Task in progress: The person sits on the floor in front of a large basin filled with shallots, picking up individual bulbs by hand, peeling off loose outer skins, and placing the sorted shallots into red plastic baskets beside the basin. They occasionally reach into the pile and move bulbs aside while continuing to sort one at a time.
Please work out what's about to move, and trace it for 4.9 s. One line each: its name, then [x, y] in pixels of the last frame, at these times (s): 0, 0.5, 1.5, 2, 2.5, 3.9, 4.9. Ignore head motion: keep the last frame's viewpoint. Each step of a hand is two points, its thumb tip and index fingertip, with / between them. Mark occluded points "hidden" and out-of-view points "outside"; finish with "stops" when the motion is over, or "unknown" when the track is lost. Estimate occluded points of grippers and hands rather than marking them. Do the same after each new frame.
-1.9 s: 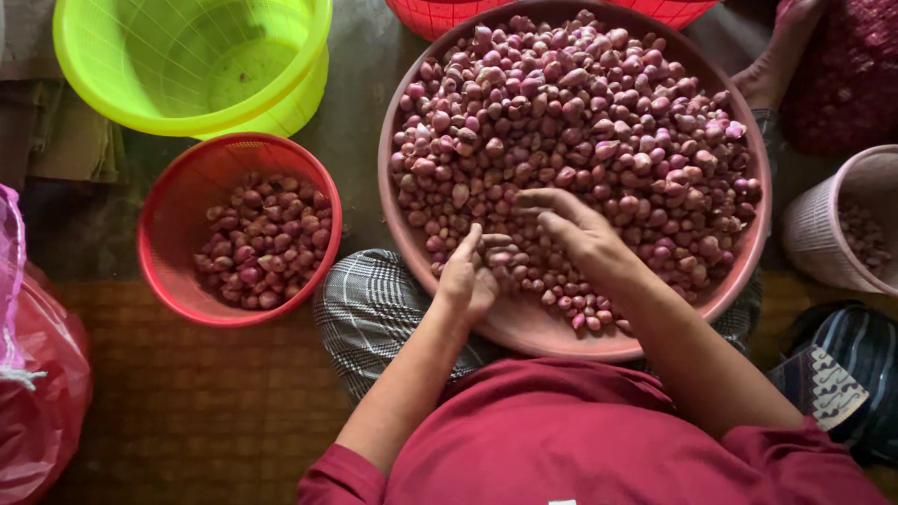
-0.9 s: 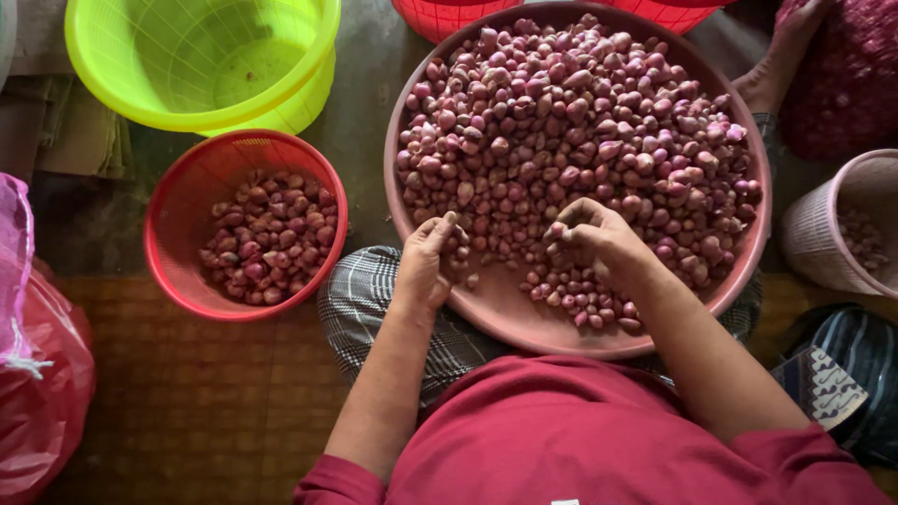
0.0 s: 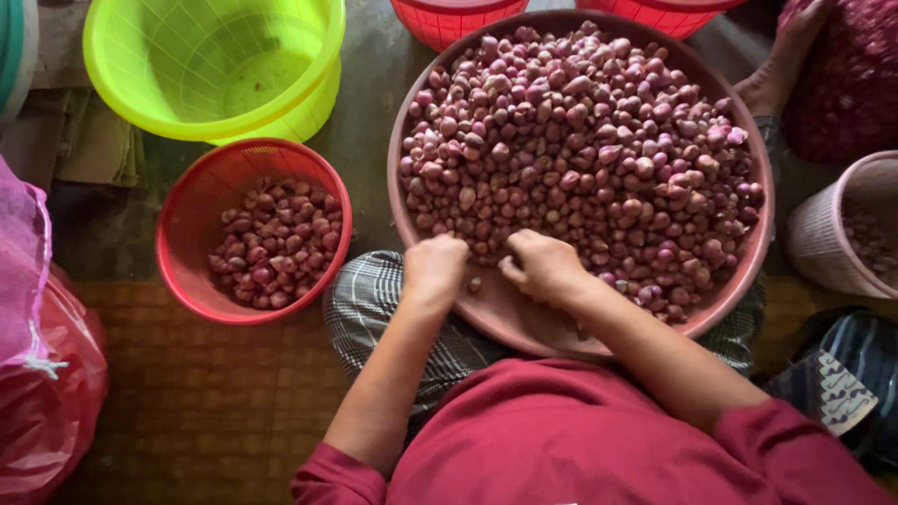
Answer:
handful of small shallots: hidden hidden [529, 261] [523, 268] [509, 258] hidden hidden
left hand: [460, 265]/[455, 261] [493, 283]/[479, 273] [547, 253]/[552, 244] [521, 230]/[541, 236] [458, 219]/[527, 218] [472, 228]/[510, 208] [530, 259]/[538, 244]
right hand: [515, 262]/[523, 256] [563, 268]/[561, 257] [566, 247]/[553, 253] [553, 243]/[545, 253] [570, 220]/[556, 226] [545, 221]/[530, 238] [597, 197]/[598, 191]

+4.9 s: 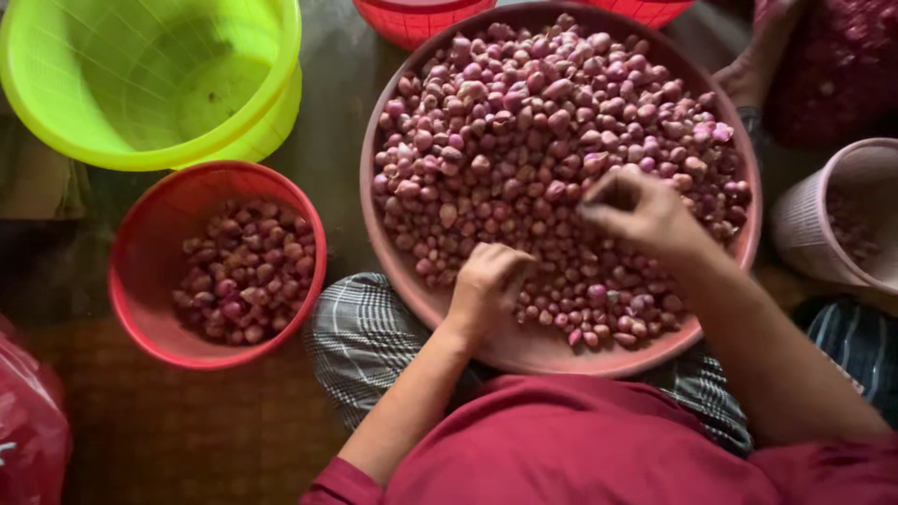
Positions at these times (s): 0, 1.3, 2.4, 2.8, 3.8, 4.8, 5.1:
handful of purple shallots: hidden hidden hidden hidden [580, 334] [578, 305] [553, 288]
left hand: [521, 276]/[528, 260] [528, 307]/[530, 299] [510, 269]/[510, 274] [510, 269]/[504, 273] [499, 277]/[525, 253] [512, 267]/[527, 258] [529, 273]/[517, 273]
right hand: [588, 209]/[587, 201] [555, 327]/[553, 313] [579, 271]/[569, 272] [535, 295]/[539, 286] [577, 341]/[576, 330] [587, 260]/[560, 273] [537, 289]/[525, 269]

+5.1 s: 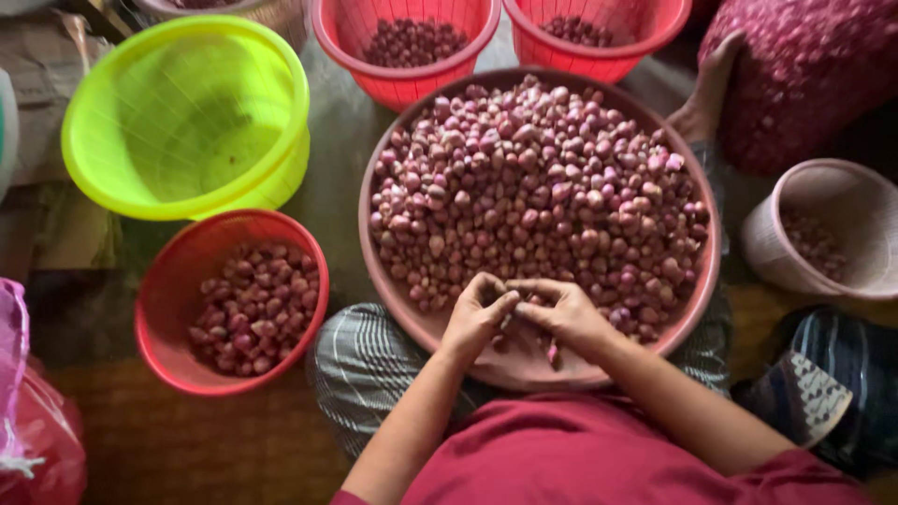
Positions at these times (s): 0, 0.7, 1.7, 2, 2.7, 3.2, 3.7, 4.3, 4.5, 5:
handful of small shallots: [501, 325] [493, 306] [490, 303] [485, 298] hidden hidden hidden hidden hidden hidden
handful of purple shallots: [537, 306] [552, 210] hidden hidden hidden hidden hidden hidden hidden hidden
left hand: [516, 294]/[504, 295] [470, 273]/[485, 281] [461, 272]/[486, 273] [457, 268]/[478, 269] [515, 291]/[507, 297] [512, 303]/[502, 310] [513, 307]/[502, 314] [516, 316]/[505, 321] stops
right hand: [522, 307]/[511, 290] [579, 175]/[536, 184] [559, 192]/[554, 170] [519, 256]/[504, 235] [516, 291]/[506, 265] [516, 290]/[506, 262] [515, 289]/[506, 262] [515, 290]/[509, 271] [518, 297]/[507, 276] [577, 254]/[564, 238]

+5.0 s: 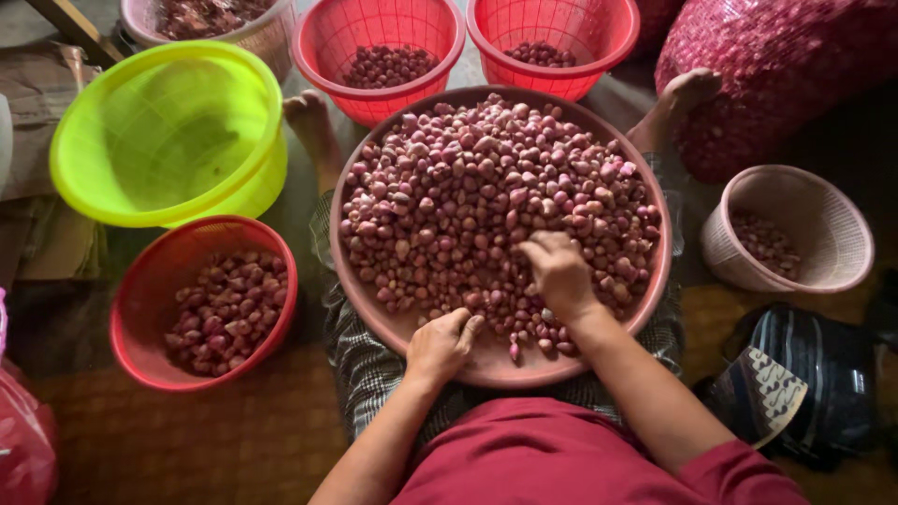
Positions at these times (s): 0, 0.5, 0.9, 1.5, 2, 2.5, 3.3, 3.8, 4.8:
left hand: [481, 318]/[467, 326] [475, 307]/[471, 306] [497, 293]/[500, 290] [463, 294]/[472, 298] [476, 281]/[479, 278] [474, 284]/[474, 286] [490, 285]/[494, 290] [511, 316]/[511, 313] [454, 273]/[473, 280]
right hand: [533, 257]/[520, 242] [601, 222]/[605, 209] [533, 263]/[528, 256] [549, 226]/[546, 218] [483, 295]/[478, 285] [482, 292]/[478, 271] [488, 307]/[487, 265] [507, 303]/[505, 280] [506, 263]/[500, 251]

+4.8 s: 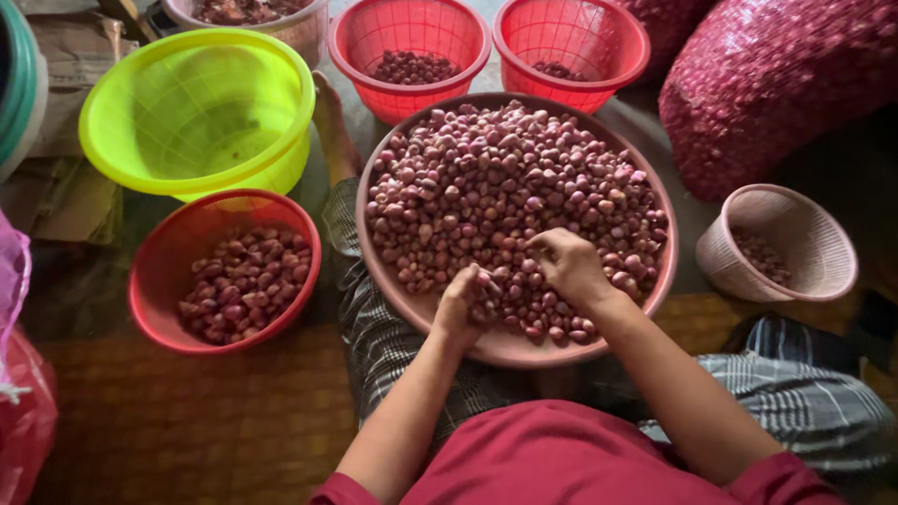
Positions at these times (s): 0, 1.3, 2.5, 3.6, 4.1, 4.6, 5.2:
handful of small shallots: [485, 292] hidden hidden [530, 296] [532, 311] [534, 313] [470, 295]
left hand: [472, 261]/[490, 270] [449, 251]/[452, 257] [470, 276]/[474, 275] [520, 252]/[537, 264] [529, 285]/[532, 287] [526, 279]/[547, 289] [457, 268]/[469, 279]
right hand: [527, 252]/[522, 240] [497, 274]/[489, 267] [507, 297]/[510, 285] [574, 263]/[566, 249] [577, 273]/[575, 256] [598, 288]/[598, 277] [531, 319]/[521, 270]

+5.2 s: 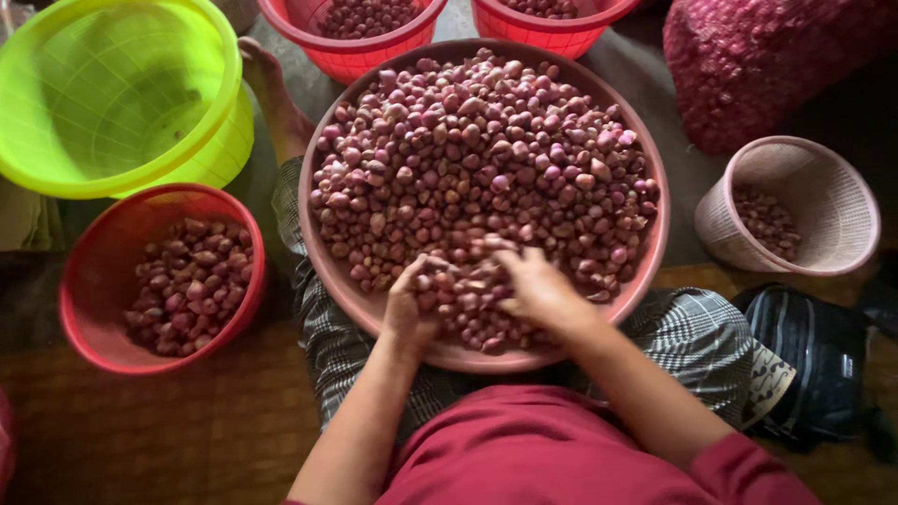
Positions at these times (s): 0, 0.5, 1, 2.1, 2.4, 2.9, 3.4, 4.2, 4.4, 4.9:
handful of small shallots: [436, 285] [426, 284] [428, 287] [420, 290] [422, 289] [425, 289] [424, 290] [472, 295] [488, 296] [487, 289]
left hand: [421, 256]/[435, 267] [406, 260]/[426, 254] [409, 261]/[433, 257] [403, 265]/[423, 264] [406, 264]/[424, 264] [410, 266]/[426, 263] [407, 263]/[425, 261] [476, 282]/[482, 276] [492, 274]/[498, 274] [483, 265]/[490, 270]
right hand: [504, 307]/[493, 253] [541, 279]/[533, 256] [581, 258]/[574, 238] [478, 288]/[475, 274] [556, 254]/[556, 255] [485, 330]/[478, 310] [581, 239]/[570, 238] [541, 292]/[545, 297] [519, 300]/[521, 284] [501, 270]/[498, 270]

